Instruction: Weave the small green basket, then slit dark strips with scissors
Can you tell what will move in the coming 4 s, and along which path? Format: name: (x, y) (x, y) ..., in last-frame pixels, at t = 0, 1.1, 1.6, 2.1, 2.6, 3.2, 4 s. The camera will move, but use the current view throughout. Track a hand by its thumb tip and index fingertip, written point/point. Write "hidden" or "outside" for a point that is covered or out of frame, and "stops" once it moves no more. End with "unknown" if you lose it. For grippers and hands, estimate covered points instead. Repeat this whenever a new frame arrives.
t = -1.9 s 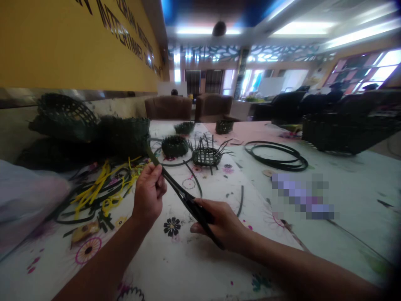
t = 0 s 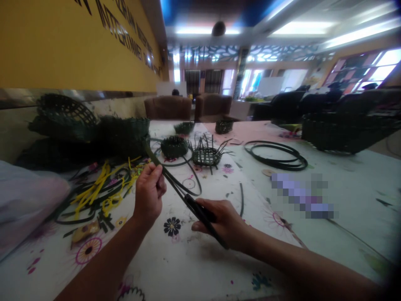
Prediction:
right hand: (190, 227)/(199, 221) (190, 228)/(199, 222) (190, 227)/(191, 209) (190, 227)/(193, 216) (191, 228)/(202, 223) (190, 228)/(197, 218) (189, 229)/(193, 211)

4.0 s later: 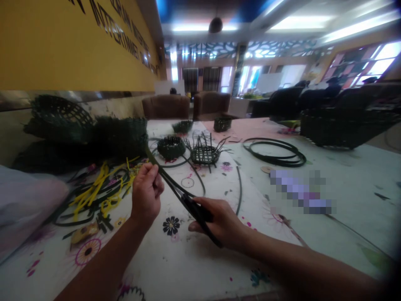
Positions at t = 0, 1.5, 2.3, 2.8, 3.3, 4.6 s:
right hand: (187, 228)/(191, 210) (187, 228)/(194, 217) (187, 231)/(192, 216) (188, 230)/(197, 221) (187, 232)/(197, 223) (188, 228)/(191, 215)

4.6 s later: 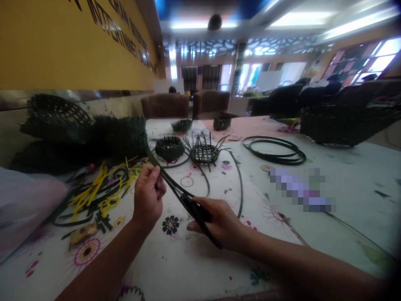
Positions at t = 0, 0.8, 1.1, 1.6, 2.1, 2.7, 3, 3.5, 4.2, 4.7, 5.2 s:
right hand: (187, 228)/(191, 214) (186, 227)/(192, 216) (187, 227)/(190, 212) (187, 227)/(200, 222) (187, 228)/(189, 211) (186, 228)/(199, 222) (188, 226)/(199, 220) (188, 226)/(192, 213) (187, 228)/(201, 223) (188, 226)/(194, 216) (189, 226)/(202, 221)

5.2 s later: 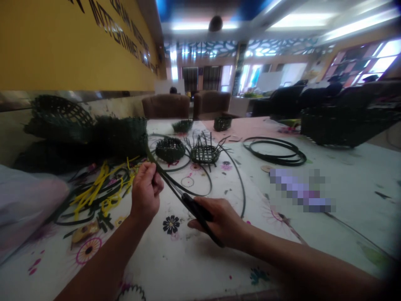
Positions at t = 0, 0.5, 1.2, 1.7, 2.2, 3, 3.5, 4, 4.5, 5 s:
left hand: (157, 164)/(153, 172) (163, 167)/(159, 176) (157, 163)/(153, 171) (160, 165)/(155, 173) (161, 166)/(156, 175) (165, 168)/(160, 175) (164, 166)/(159, 174) stops
right hand: (190, 225)/(202, 220) (189, 225)/(198, 217) (189, 227)/(200, 220) (188, 226)/(193, 212) (189, 227)/(198, 220) (188, 226)/(193, 213) (188, 225)/(199, 221) (188, 225)/(194, 213) (188, 226)/(202, 222) (188, 227)/(193, 211)

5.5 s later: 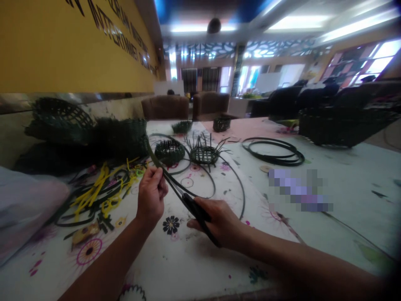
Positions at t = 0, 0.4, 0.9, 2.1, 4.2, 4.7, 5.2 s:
black-handled scissors: (195, 207) (193, 204) (202, 185) (240, 169) stops
long dark green split strip: (163, 171) (162, 169) (143, 174) (153, 179) (163, 169) (165, 173) (137, 141)
left hand: (164, 168)/(158, 176) (162, 166)/(156, 172) (131, 158)/(130, 165) (136, 160)/(136, 163) unknown
right hand: (188, 225)/(200, 219) (188, 221)/(196, 211) (201, 200)/(200, 180) (198, 214)/(194, 210) (260, 145)/(256, 143) (253, 148)/(248, 154) (206, 236)/(206, 233)

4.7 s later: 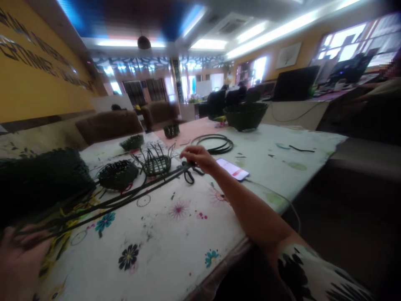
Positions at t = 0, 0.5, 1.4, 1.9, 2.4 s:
long dark green split strip: (97, 209) (51, 184) (121, 201) (114, 207) hidden
right hand: (182, 154)/(182, 159) (163, 251)/(163, 248) (141, 222)/(146, 230) (142, 229)/(148, 237) (147, 223)/(147, 235)

